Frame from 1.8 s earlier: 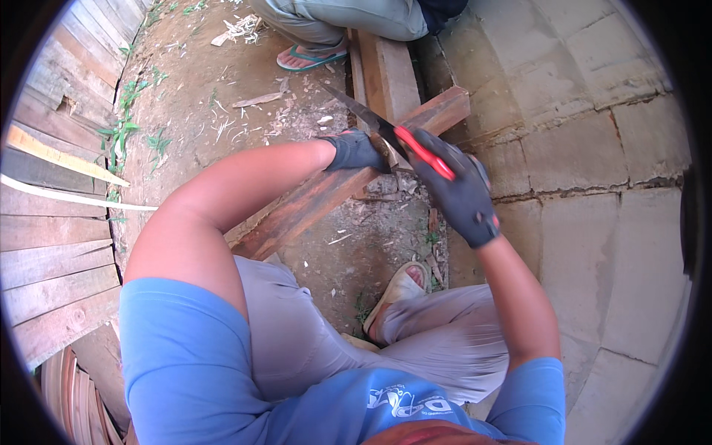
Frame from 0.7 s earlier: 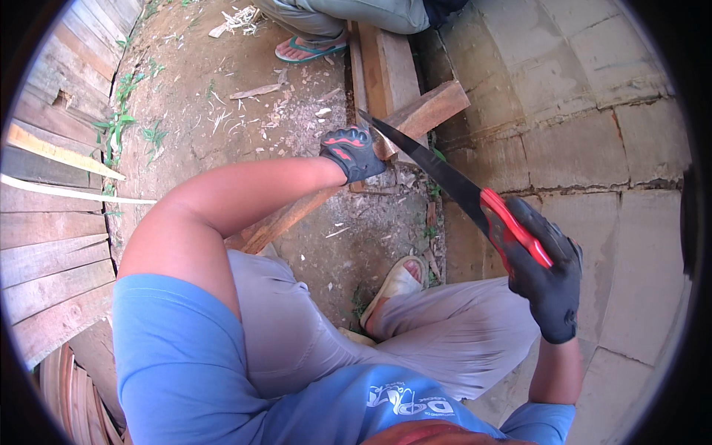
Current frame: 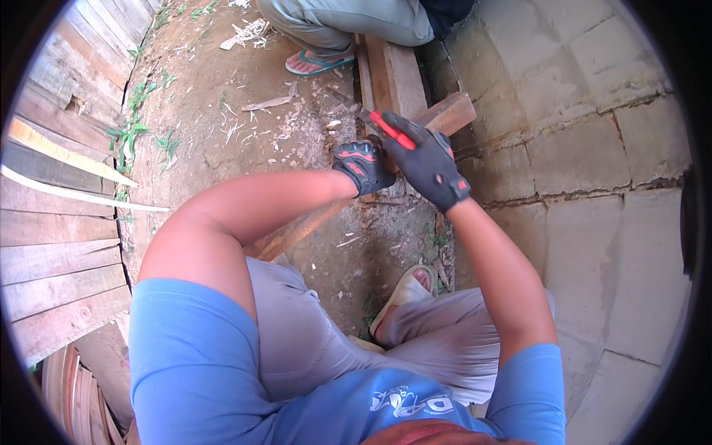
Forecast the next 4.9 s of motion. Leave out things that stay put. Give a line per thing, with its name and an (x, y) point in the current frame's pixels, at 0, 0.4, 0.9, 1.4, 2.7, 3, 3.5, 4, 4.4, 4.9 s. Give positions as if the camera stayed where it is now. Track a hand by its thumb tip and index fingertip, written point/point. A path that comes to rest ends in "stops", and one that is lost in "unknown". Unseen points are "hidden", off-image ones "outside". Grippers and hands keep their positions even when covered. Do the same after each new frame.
hand saw with red handle: (370, 119) (465, 200) (412, 152) (406, 140) (401, 138) (476, 213) (399, 139) (386, 126) (482, 215) (377, 121)
left hand: (396, 173)/(388, 158) (397, 175)/(380, 155) (397, 174)/(380, 158) (401, 176)/(381, 157) (399, 175)/(378, 157) (395, 176)/(372, 156) (400, 174)/(383, 160) (390, 171)/(375, 158) (391, 173)/(373, 155) (394, 174)/(382, 158)
right hand: (396, 145)/(387, 120) (511, 263)/(500, 231) (451, 191)/(446, 165) (443, 180)/(437, 152) (431, 176)/(426, 150) (518, 281)/(523, 243) (432, 169)/(423, 145) (416, 153)/(412, 133) (519, 272)/(518, 249) (405, 149)/(404, 124)

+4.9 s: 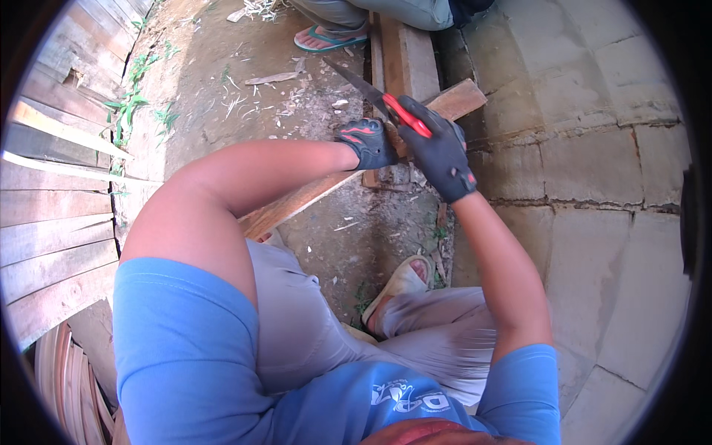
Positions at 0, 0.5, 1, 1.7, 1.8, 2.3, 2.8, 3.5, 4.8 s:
hand saw with red handle: (380, 102) (471, 203) (388, 100) (436, 165) (408, 133) (456, 190) (412, 133) (477, 198) (434, 149)
left hand: (396, 159)/(383, 141) (393, 158)/(374, 140) (399, 159)/(384, 143) (391, 158)/(372, 138) (388, 158)/(371, 137) (392, 160)/(372, 137) (398, 166)/(379, 151) (399, 166)/(379, 154) (399, 174)/(380, 154)
right hand: (409, 134)/(409, 107) (505, 261)/(505, 233) (416, 136)/(419, 106) (468, 218)/(468, 187) (443, 182)/(442, 153) (487, 245)/(486, 219) (451, 172)/(448, 145) (510, 255)/(516, 220) (472, 203)/(476, 168)

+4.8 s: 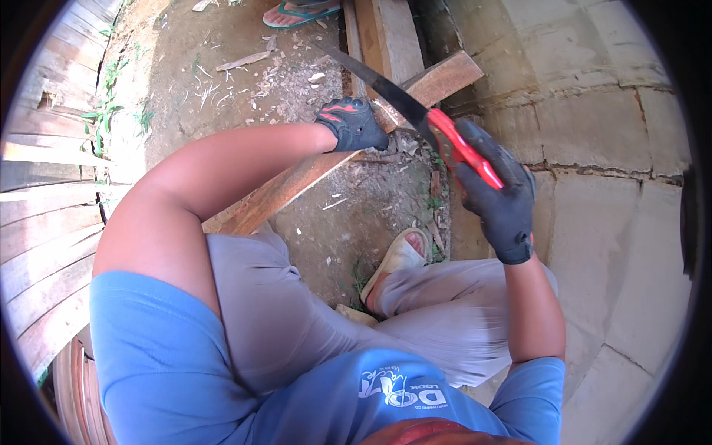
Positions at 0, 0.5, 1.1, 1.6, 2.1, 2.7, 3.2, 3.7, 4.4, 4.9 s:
hand saw with red handle: (415, 113) (413, 117) (434, 92) (419, 97) (413, 97) (437, 123) (417, 130) (417, 116) (431, 115) (416, 119)
long wooden plank: (337, 156) (333, 154) (322, 152) (321, 147) (324, 138) stops
left hand: (383, 144)/(362, 124) (381, 142)/(358, 121) (368, 136)/(352, 102) (371, 128)/(354, 101) (375, 125)/(351, 113) (371, 123)/(351, 110) (363, 121)/(349, 109) (370, 125)/(361, 109) (372, 125)/(353, 112) (372, 122)/(363, 108)
right hand: (463, 172)/(465, 132) (449, 167)/(449, 129) (472, 150)/(479, 108) (454, 153)/(459, 115) (450, 151)/(452, 112) (472, 187)/(476, 141) (439, 217)/(438, 188) (444, 193)/(446, 148) (460, 173)/(462, 130) (440, 191)/(448, 150)

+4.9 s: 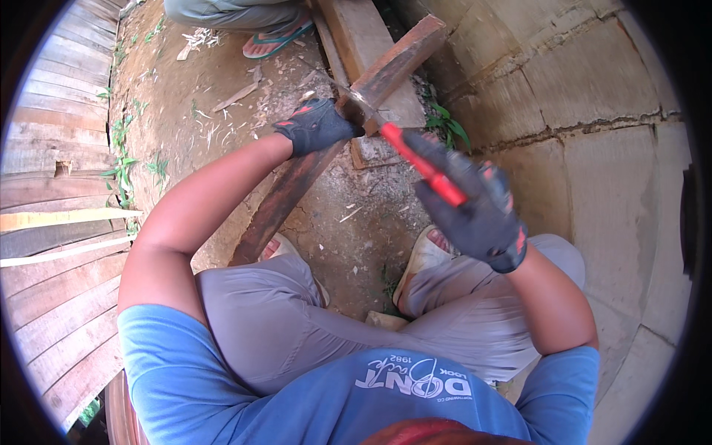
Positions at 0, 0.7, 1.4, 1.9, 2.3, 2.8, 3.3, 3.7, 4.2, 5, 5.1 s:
hand saw with red handle: (380, 125) (415, 126) (350, 78) (470, 162) (360, 96) (417, 127) (404, 115) (374, 100) (436, 158) (402, 111) (390, 107)
left hand: (360, 132)/(351, 118) (361, 132)/(342, 123) (362, 128)/(342, 118) (364, 130)/(342, 120) (366, 137)/(347, 126) (363, 135)/(340, 124) (359, 134)/(345, 122) (356, 131)/(347, 120) (355, 144)/(360, 143) (372, 134)/(354, 115) (374, 135)/(355, 114)
right hand: (425, 191)/(418, 148) (470, 182)/(466, 132) (405, 101)/(386, 83) (534, 231)/(534, 182) (420, 136)/(403, 101) (459, 187)/(452, 134) (453, 177)/(441, 122) (406, 141)/(396, 97) (495, 230)/(489, 176) (479, 150)/(455, 116) (467, 148)/(445, 117)

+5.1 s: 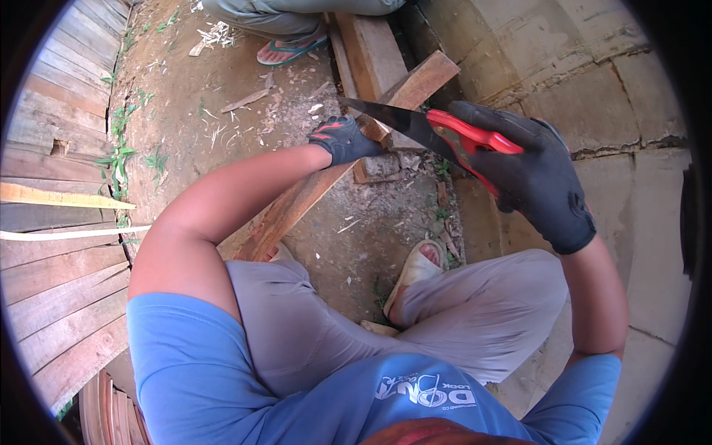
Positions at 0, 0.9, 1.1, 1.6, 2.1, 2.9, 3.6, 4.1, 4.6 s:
hand saw with red handle: (421, 128) (346, 94) (364, 102) (480, 167) (349, 99) (496, 193) (367, 102) (478, 182) (346, 88)
right hand: (481, 167)/(466, 141) (367, 106)/(363, 84) (406, 127)/(401, 98) (540, 220)/(530, 177) (384, 115)/(376, 98) (547, 241)/(543, 197) (405, 129)/(401, 102) (519, 232)/(518, 193) (380, 118)/(373, 95)

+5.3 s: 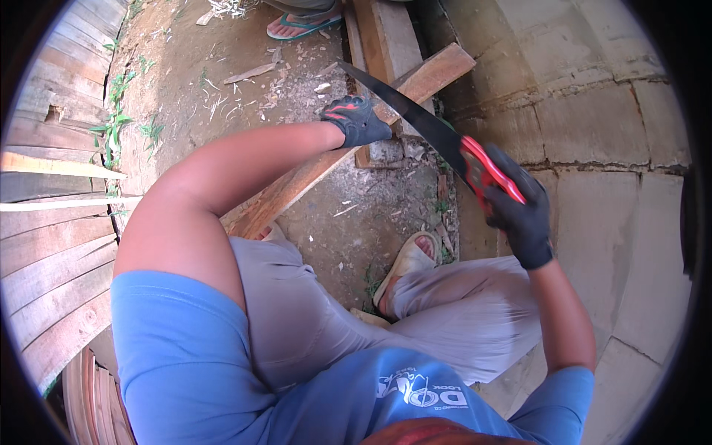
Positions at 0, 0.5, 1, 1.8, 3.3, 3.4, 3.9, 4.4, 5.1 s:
hand saw with red handle: (445, 141) (415, 113) (428, 129) (474, 166) (471, 161) (436, 126) (426, 111) (466, 168) (457, 159)
long wooden plank: (337, 152) (334, 152) (335, 152) (338, 142) (332, 139) (332, 139) (332, 133) (343, 126) (326, 144)
left hand: (386, 133)/(363, 117) (388, 136)/(365, 114) (386, 132)/(370, 114) (390, 131)/(369, 123) (372, 123)/(376, 126) (372, 125)/(372, 124) (369, 114)/(375, 122) (374, 122)/(365, 122) (370, 126)/(358, 110)
right hand: (488, 190)/(485, 157) (459, 159)/(458, 124) (467, 175)/(465, 137) (518, 226)/(520, 212) (515, 224)/(516, 201) (482, 181)/(477, 155) (472, 157)/(466, 120) (499, 232)/(506, 192) (501, 220)/(502, 179)

